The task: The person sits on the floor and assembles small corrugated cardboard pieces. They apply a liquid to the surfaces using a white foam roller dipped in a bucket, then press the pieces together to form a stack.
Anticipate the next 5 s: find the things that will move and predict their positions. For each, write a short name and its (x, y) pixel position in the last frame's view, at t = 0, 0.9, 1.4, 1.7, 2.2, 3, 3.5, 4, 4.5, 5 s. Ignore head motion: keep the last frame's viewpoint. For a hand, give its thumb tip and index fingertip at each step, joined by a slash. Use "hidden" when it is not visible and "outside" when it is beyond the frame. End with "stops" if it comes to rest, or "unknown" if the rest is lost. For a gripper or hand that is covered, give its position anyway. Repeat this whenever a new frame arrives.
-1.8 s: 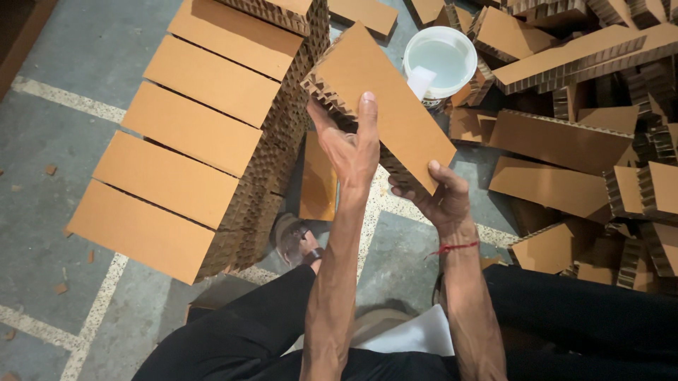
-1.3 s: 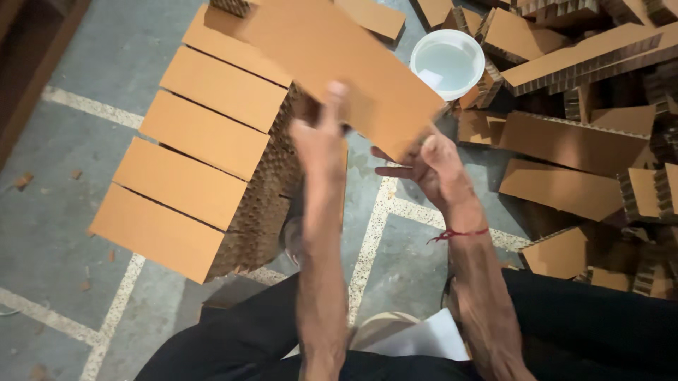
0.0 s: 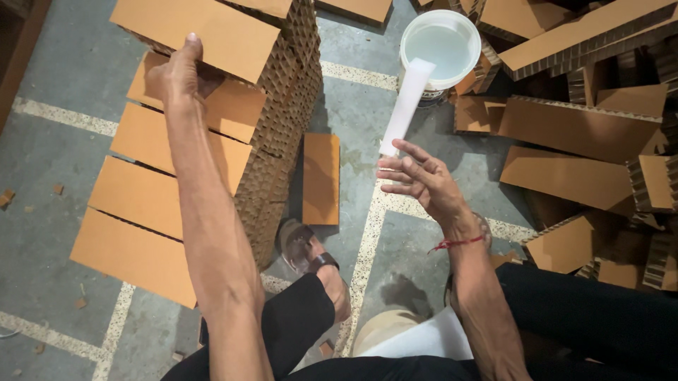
double-layer honeycomb cardboard block: (196, 32) (207, 41) stops
honeycomb cardboard piece: (321, 179) (321, 179) (321, 179) (321, 179) (314, 180) (324, 183) (328, 177) (325, 175) (334, 171) (363, 128)
honeycomb cardboard piece: (567, 179) (567, 179) (567, 179) (567, 179) (479, 180) (419, 186) (382, 163) (348, 172) (361, 170) (406, 138)
left hand: (193, 34)/(197, 39) (181, 32)/(172, 40) (287, 32)/(275, 21) (405, 123)/(404, 113) (315, 182)/(278, 187) (311, 175)/(307, 193) (313, 175)/(316, 187) (323, 178)/(329, 191) (326, 165)/(340, 164) (354, 128)/(351, 121)
right hand: (406, 163)/(393, 143) (409, 163)/(399, 148) (485, 172)/(498, 174) (509, 170)/(511, 177) (456, 191)/(483, 184) (395, 219)/(426, 192) (361, 198)/(387, 171) (332, 215)/(355, 178) (340, 216)/(359, 174) (379, 188)/(395, 143)

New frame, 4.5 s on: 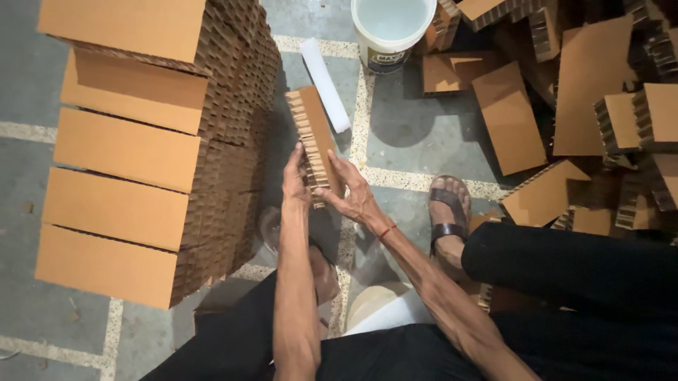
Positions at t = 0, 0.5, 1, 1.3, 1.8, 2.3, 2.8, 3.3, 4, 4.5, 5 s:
honeycomb cardboard piece: (305, 148) (318, 99) (326, 85) (331, 84) (332, 87) (329, 87) (326, 90) (330, 85) (407, 95) (401, 97) (398, 96)
honeycomb cardboard piece: (320, 143) (336, 99) (355, 84) (360, 83) (362, 86) (357, 87) (352, 90) (357, 81) (456, 93) stops
left hand: (299, 144)/(314, 141) (313, 101)/(312, 93) (321, 90)/(313, 78) (324, 89)/(315, 77) (326, 91)/(317, 80) (324, 94)/(317, 82) (323, 95)/(314, 84) (333, 99)/(320, 81) (411, 116)/(377, 56) (404, 120)/(370, 62) (401, 122)/(368, 64)
right hand: (318, 194)/(332, 148) (344, 160)/(354, 111) (361, 153)/(367, 102) (364, 151)/(368, 101) (364, 152)/(369, 103) (360, 152)/(367, 103) (356, 154)/(365, 104) (367, 156)/(371, 99) (405, 143)/(420, 86) (400, 147)/(414, 88) (400, 151)/(406, 91)

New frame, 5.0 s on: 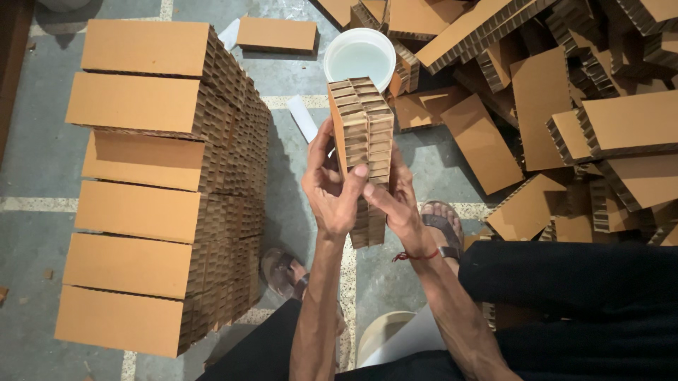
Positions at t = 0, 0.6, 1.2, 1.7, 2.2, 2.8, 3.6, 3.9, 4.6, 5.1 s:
honeycomb cardboard piece: (353, 146) (352, 150) (346, 144) (339, 158) (337, 156) (333, 154) (334, 155) (334, 153) (349, 147) (347, 147)
honeycomb cardboard piece: (379, 144) (377, 148) (370, 143) (363, 156) (360, 155) (354, 152) (354, 154) (354, 151) (366, 151) (364, 151)
left hand: (362, 166)/(331, 121) (362, 169)/(330, 123) (362, 163)/(328, 119) (352, 157)/(318, 121) (349, 158)/(318, 122) (360, 161)/(317, 119) (370, 157)/(316, 127) (369, 157)/(316, 124) (376, 164)/(332, 128) (375, 164)/(332, 132)
right hand: (367, 190)/(367, 139) (369, 187)/(367, 143) (358, 184)/(368, 134) (350, 188)/(362, 141) (350, 188)/(358, 143) (346, 187)/(365, 135) (355, 184)/(364, 141) (355, 184)/(362, 142) (342, 190)/(383, 140) (337, 194)/(382, 140)

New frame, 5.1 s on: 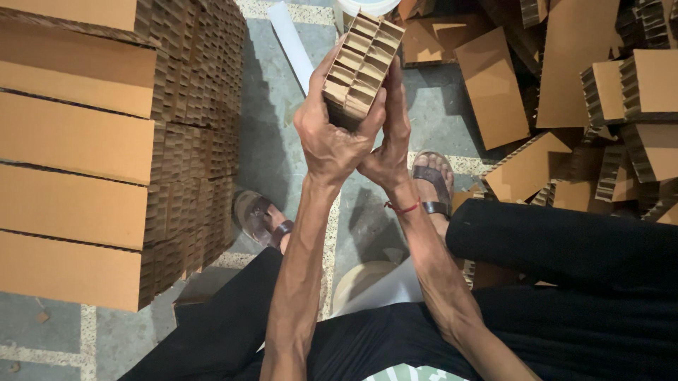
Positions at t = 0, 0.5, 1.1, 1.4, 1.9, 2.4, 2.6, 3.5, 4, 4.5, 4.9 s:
honeycomb cardboard piece: (352, 70) (350, 69) (350, 70) (351, 70) (350, 70) (303, 116) (297, 117) (299, 120) stops
honeycomb cardboard piece: (373, 77) (371, 76) (371, 77) (372, 77) (372, 78) (304, 79) (299, 79) (301, 84) (303, 85) stops
left hand: (386, 94)/(336, 46) (382, 91)/(338, 46) (383, 93)/(338, 46) (383, 91)/(339, 45) (378, 89)/(336, 48) (229, 52)/(241, 48) (224, 57)/(236, 51) (227, 66)/(238, 62) (230, 67)/(243, 65) stops
right hand: (334, 130)/(396, 65) (331, 135)/(392, 64) (332, 131)/(386, 66) (333, 132)/(392, 66) (329, 134)/(388, 62) (395, 96)/(385, 81) (387, 103)/(365, 93) (380, 106)/(365, 92) (380, 108)/(366, 93) stops

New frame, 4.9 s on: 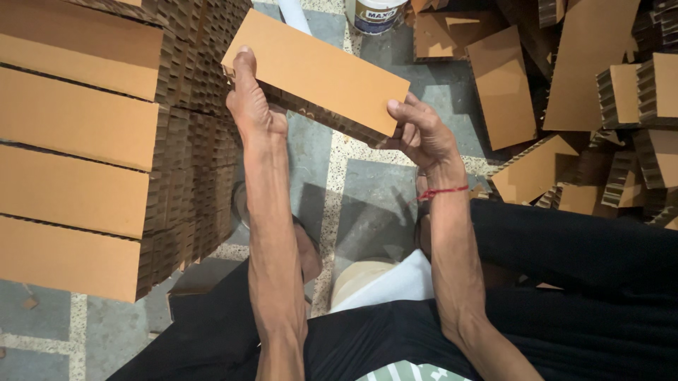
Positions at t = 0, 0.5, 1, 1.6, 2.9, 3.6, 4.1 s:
honeycomb cardboard piece: (311, 109) (312, 110) (309, 77) (305, 78) (56, 68) (59, 78) (66, 71)
honeycomb cardboard piece: (317, 72) (318, 72) (324, 52) (320, 51) (103, 40) (95, 46) (103, 44)
left hand: (242, 52)/(251, 45) (243, 50)/(254, 43) (305, 84)/(293, 42) (310, 82)/(296, 44) (331, 109)/(344, 100) stops
right hand: (394, 106)/(380, 88) (394, 107)/(379, 89) (401, 96)/(378, 100) (398, 95)/(367, 92) (136, 32)/(160, 44) (150, 47)/(174, 61) (151, 43)/(173, 54)

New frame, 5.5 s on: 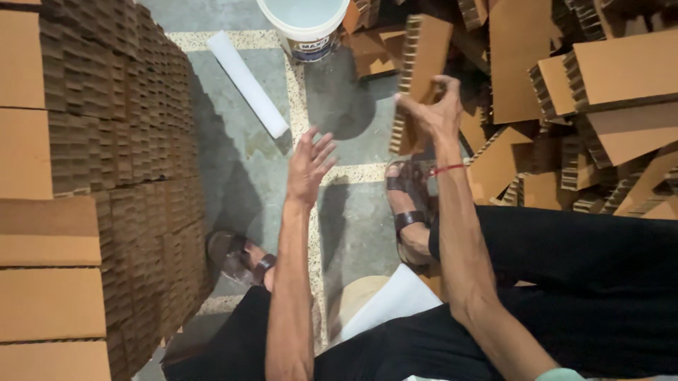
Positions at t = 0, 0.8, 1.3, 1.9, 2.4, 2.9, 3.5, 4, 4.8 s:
honeycomb cardboard piece: (421, 85) (223, 179) (230, 168) (242, 148) (250, 131) (288, 130) (294, 135) (292, 145) (287, 139)
white foam strip: (247, 85) (236, 87) (229, 25) outside outside outside outside outside (371, 74)
left hand: (301, 140)/(311, 130) (176, 180)/(213, 149) (181, 179)/(221, 138) (182, 158)/(223, 119) (190, 141)/(228, 99) (236, 135)/(286, 109) (244, 141)/(293, 116) (244, 152)/(286, 134) (249, 152)/(292, 133)
right hand: (396, 102)/(431, 78) (264, 112)/(235, 105) (242, 59)/(211, 15) outside outside outside outside outside (308, 99)/(315, 74)

